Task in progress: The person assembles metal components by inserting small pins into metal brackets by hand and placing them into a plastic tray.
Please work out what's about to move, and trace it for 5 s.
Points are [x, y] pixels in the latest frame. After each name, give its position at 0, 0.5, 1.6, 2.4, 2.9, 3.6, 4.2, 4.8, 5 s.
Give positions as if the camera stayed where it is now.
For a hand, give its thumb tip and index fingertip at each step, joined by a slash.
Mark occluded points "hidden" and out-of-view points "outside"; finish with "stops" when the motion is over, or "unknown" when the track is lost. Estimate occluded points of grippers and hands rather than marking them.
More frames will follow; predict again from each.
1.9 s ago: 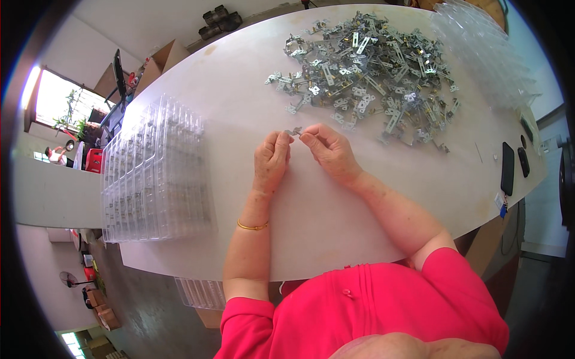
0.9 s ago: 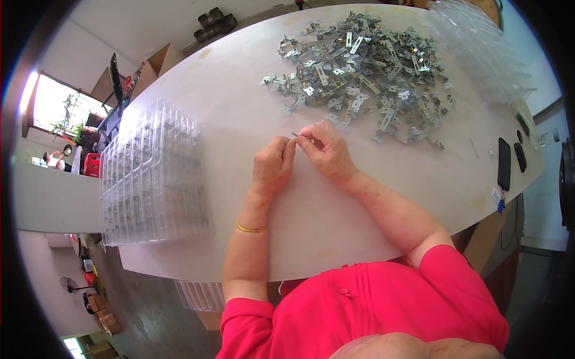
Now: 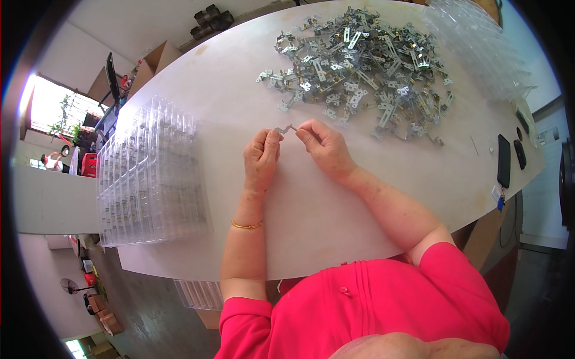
thin metal pin: [294, 128] [291, 129] [306, 115] [292, 133] [292, 132] [293, 131] stops
silver metal bracket: [281, 131] [294, 137] [298, 131] [288, 133] [268, 133] [267, 134] [160, 178] [148, 188] [152, 188]
left hand: [273, 130]/[281, 140] [286, 139]/[286, 144] [294, 144]/[297, 130] [296, 144]/[289, 120] [267, 133]/[266, 129] [266, 139]/[260, 136] [165, 167]/[157, 163] [149, 193]/[146, 195] [150, 192]/[145, 194]
right hand: [299, 133]/[300, 133] [303, 131]/[295, 132] [310, 120]/[306, 121] [301, 138]/[300, 136] [301, 136]/[303, 135] stops

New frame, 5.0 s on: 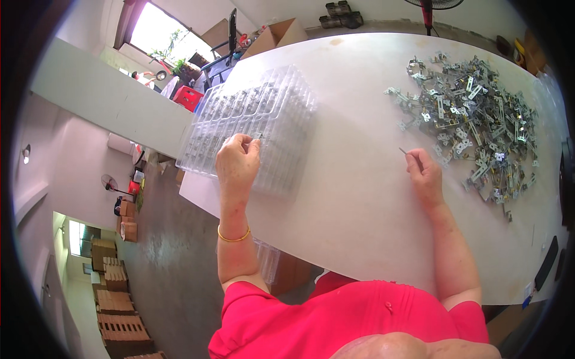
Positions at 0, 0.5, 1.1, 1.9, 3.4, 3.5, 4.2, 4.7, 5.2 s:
silver metal bracket: hidden hidden hidden [396, 91] [384, 145] [385, 146] [388, 145] [395, 151] [379, 142]
left hand: [255, 141]/[249, 141] [281, 134]/[278, 134] [403, 111]/[401, 107] [410, 107]/[415, 105] [378, 154]/[387, 147] [377, 155]/[386, 149] [375, 151]/[385, 140] [381, 158]/[394, 146] [374, 149]/[383, 142]

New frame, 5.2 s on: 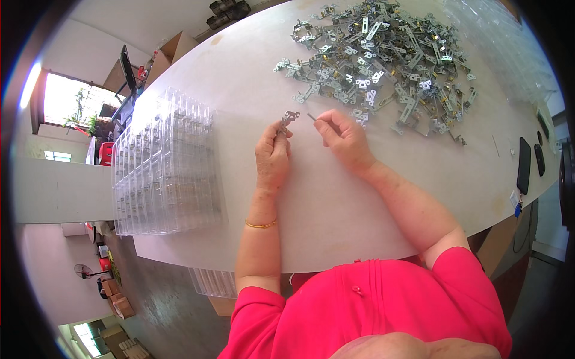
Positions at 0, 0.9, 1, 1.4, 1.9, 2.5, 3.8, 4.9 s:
thin metal pin: [312, 118] [309, 120] [307, 121] [309, 120] [325, 113] [313, 128] [321, 117] [307, 125]
silver metal bracket: [285, 124] [299, 124] [299, 126] [309, 128] [318, 130] [307, 135] [291, 128] [294, 127]
left hand: [282, 134]/[289, 122] [284, 137]/[293, 119] [285, 140]/[293, 121] [291, 140]/[299, 126] [302, 141]/[311, 129] [302, 144]/[309, 128] [285, 124]/[298, 127] [288, 129]/[293, 133]
right hand: [316, 125]/[317, 127] [317, 124]/[317, 126] [318, 126]/[315, 126] [322, 127]/[312, 126] [328, 117]/[324, 118] [317, 131]/[317, 129] [324, 122]/[320, 124] [315, 131]/[316, 136]

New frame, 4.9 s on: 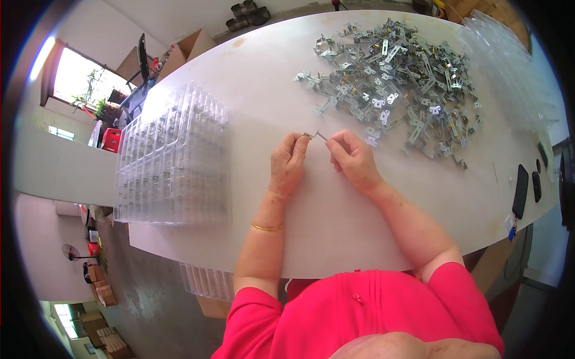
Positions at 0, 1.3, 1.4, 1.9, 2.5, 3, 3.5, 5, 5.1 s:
silver metal bracket: [309, 136] [305, 134] [307, 134] [311, 136] [323, 146] [325, 145] [323, 150] [318, 134] [318, 134]
left hand: [303, 137]/[307, 142] [298, 134]/[307, 141] [299, 134]/[307, 142] [301, 137]/[308, 143] [318, 147]/[314, 148] [321, 149]/[317, 147] [324, 154]/[319, 150] [319, 147]/[312, 138] [317, 147]/[310, 138]
right hand: [330, 143]/[329, 147] [331, 138]/[332, 141] [329, 138]/[332, 141] [328, 141]/[330, 144] [334, 137]/[327, 137] [332, 135]/[329, 135] [329, 139]/[328, 141] stops

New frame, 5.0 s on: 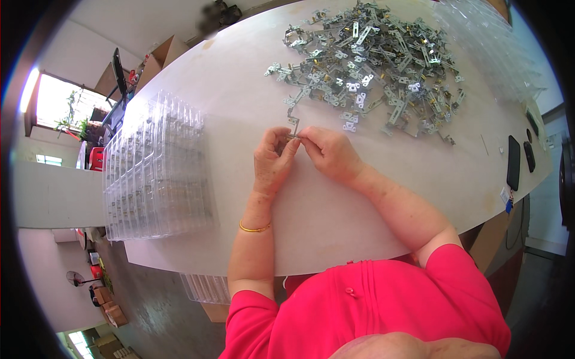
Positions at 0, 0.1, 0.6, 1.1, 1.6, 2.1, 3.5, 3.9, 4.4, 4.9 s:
thin metal pin: [297, 136] [301, 130] [297, 130] [300, 128] [308, 125] [306, 122] [294, 133] [282, 172] [276, 171] [274, 171]
silver metal bracket: [295, 127] [294, 127] [281, 121] [281, 129] [283, 128] [250, 118] hidden hidden hidden hidden
left hand: [297, 140]/[289, 132] [296, 140]/[287, 132] [281, 133]/[279, 130] [279, 134]/[276, 135] [281, 133]/[277, 132] [249, 126]/[244, 124] [172, 107]/[165, 109] [312, 105]/[311, 97] [315, 94]/[322, 87] [314, 79]/[320, 74]
right hand: [307, 138]/[304, 134] [307, 136]/[306, 133] [307, 134]/[307, 132] [309, 134]/[310, 132] [314, 130]/[315, 130] [314, 126]/[314, 128] [304, 137]/[305, 136] [288, 171]/[286, 170] stops

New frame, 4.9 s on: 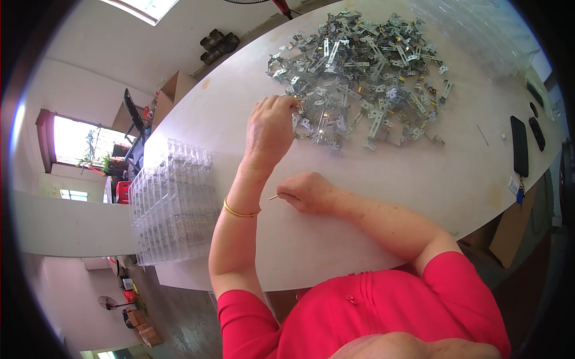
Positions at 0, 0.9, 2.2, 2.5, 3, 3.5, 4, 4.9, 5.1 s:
thin metal pin: [273, 197] [276, 201] [286, 170] [284, 158] [277, 157] stops
silver metal bracket: [299, 109] [292, 128] [267, 179] [277, 171] [268, 161] [267, 163] [272, 168] [263, 165] [264, 165]
left hand: [290, 110]/[294, 105] [282, 130]/[284, 128] [254, 184]/[252, 183] [275, 173]/[268, 165] [263, 164]/[270, 166] [262, 165]/[267, 167] [272, 169]/[272, 168] [256, 168]/[261, 167] [258, 168]/[262, 167]
right hand: [284, 195]/[286, 195] [286, 198]/[289, 198] [288, 172]/[287, 176] [291, 160]/[290, 164] [282, 160]/[281, 163] [280, 164]/[280, 164] stops

